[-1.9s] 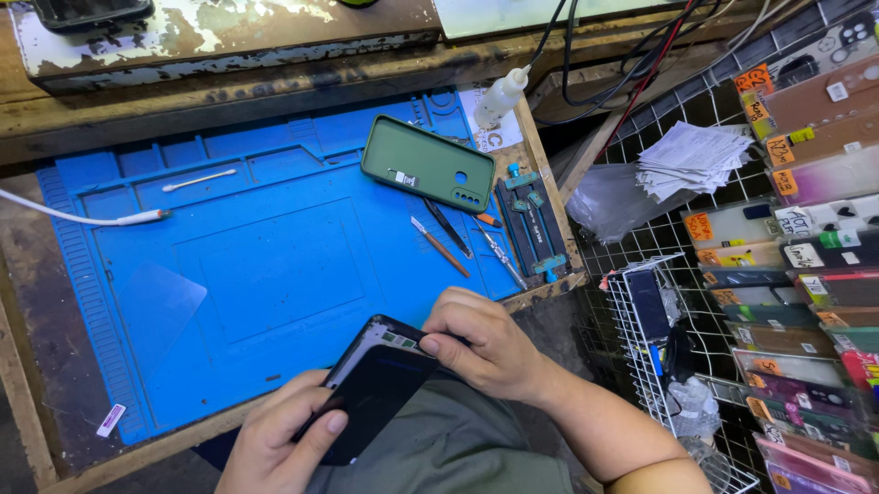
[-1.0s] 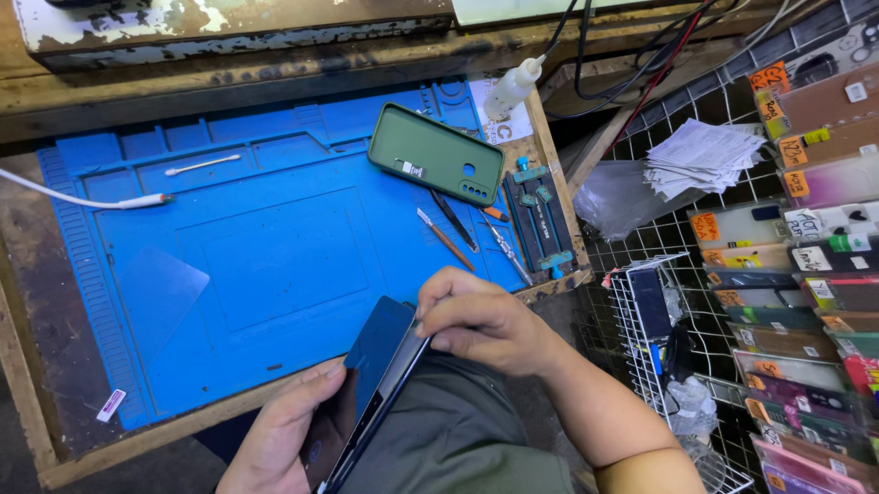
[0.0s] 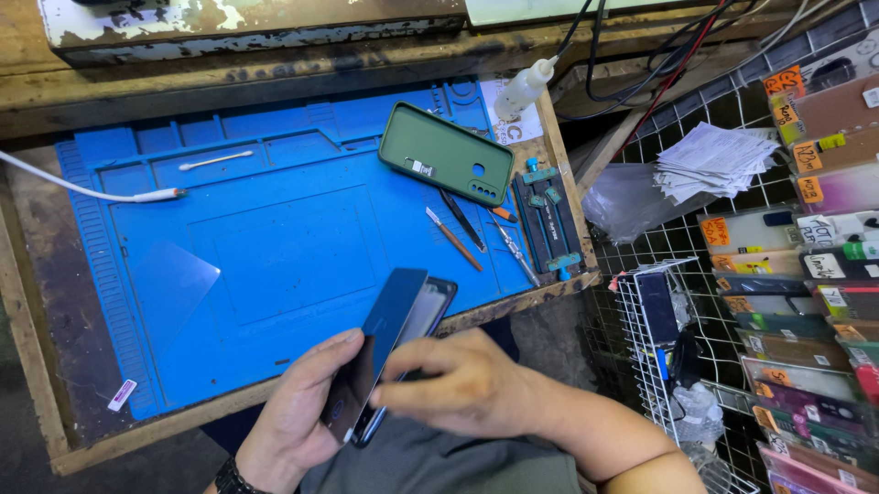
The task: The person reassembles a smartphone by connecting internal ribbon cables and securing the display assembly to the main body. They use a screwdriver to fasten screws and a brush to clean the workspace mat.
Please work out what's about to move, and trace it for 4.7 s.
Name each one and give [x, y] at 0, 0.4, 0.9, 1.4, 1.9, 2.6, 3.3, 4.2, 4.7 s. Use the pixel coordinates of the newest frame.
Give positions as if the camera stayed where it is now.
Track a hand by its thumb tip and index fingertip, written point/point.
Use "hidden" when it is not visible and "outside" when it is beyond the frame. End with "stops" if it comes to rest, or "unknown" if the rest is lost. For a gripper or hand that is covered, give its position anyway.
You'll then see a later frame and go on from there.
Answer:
black smartphone with loose display: [389, 357] [384, 359] [223, 342] [123, 356] [97, 360] [26, 379] [24, 382] [21, 380] outside
black and orange toothbrush: [501, 213] [501, 213] [501, 213] [506, 215] [482, 218] [428, 234] [410, 201] [384, 300] [372, 208]
left hand: [353, 335]/[371, 343] [350, 335]/[372, 342] [195, 372]/[191, 338] [103, 384]/[111, 369] [63, 387]/[75, 367] outside/[26, 410] [1, 426]/[18, 415] outside/[13, 417] outside
right hand: [403, 411]/[384, 399] [393, 442]/[372, 444] [463, 295]/[462, 280] [519, 232]/[515, 216] [508, 235]/[500, 214] [486, 262]/[459, 234] [447, 228]/[425, 193] [435, 306]/[397, 289] [408, 240]/[382, 209]

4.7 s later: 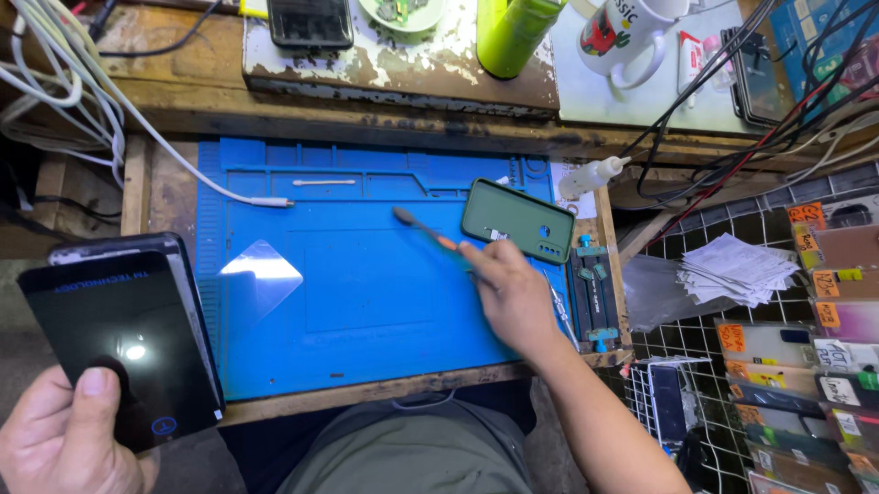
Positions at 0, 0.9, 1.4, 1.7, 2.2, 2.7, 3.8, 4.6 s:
black smartphone with loose display: [126, 343] [49, 333] [75, 350] [101, 337] [92, 336] [75, 341] [56, 359] [40, 385]
black and orange toothbrush: [448, 243] [415, 258] [434, 265] [434, 265] [434, 265] [425, 262] [398, 232] [278, 263]
clear plastic film: [258, 283] [258, 283] [267, 263] [272, 251] [506, 163] hidden hidden hidden
small white and purple sticker: hidden [195, 374] [195, 374] [197, 368] [477, 192] [463, 201] stops
left hand: [102, 372]/[118, 367] [18, 371]/[46, 372] [37, 362]/[61, 347] [49, 358]/[67, 347] [64, 375]/[74, 366] [38, 379]/[71, 358] [27, 393]/[51, 378] [9, 419]/[37, 402]
right hand: [478, 276]/[463, 246] [407, 304]/[398, 267] [227, 326]/[183, 317] [208, 318]/[179, 312] [510, 220]/[514, 160] [437, 287]/[424, 255] [406, 275]/[403, 233] [319, 303]/[279, 261]

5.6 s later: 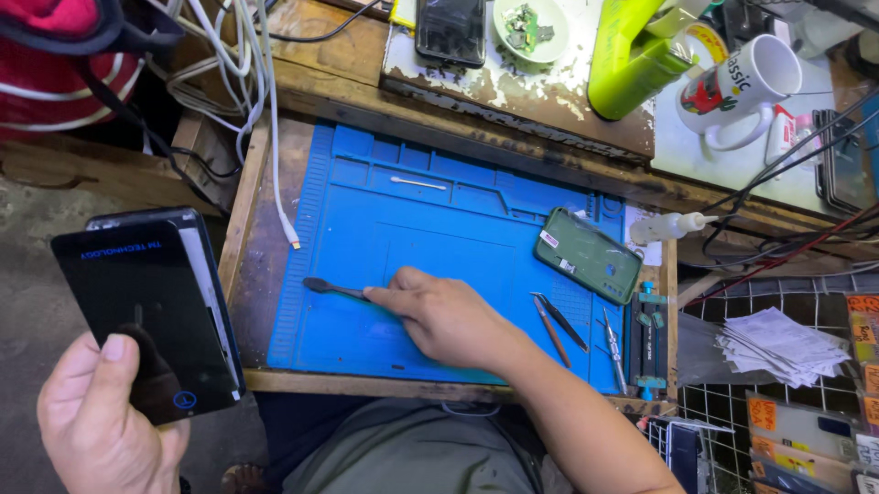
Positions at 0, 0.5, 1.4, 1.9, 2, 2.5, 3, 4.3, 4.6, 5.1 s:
black smartphone with loose display: [151, 316] [141, 315] [164, 309] [163, 314] [170, 310] [151, 316] [160, 314] [191, 310] [182, 316] [189, 320]
black and orange toothbrush: [368, 295] [381, 283] [475, 259] [459, 240] [445, 238] [450, 265] [479, 294] [400, 287] [387, 309] [455, 295]
left hand: [117, 347]/[142, 334] [117, 347]/[134, 339] [136, 339]/[157, 324] [132, 343]/[156, 327] [140, 340]/[161, 329] [122, 345]/[147, 339] [130, 343]/[154, 330] [159, 336]/[182, 321] [150, 339]/[173, 326] [158, 342]/[181, 331]
right hand: [412, 320]/[369, 295] [420, 313]/[383, 277] [488, 299]/[477, 254] [477, 277]/[462, 236] [462, 276]/[447, 235] [476, 312]/[454, 263] [498, 344]/[487, 295] [440, 321]/[419, 275] [428, 338]/[401, 298] [473, 333]/[460, 288]

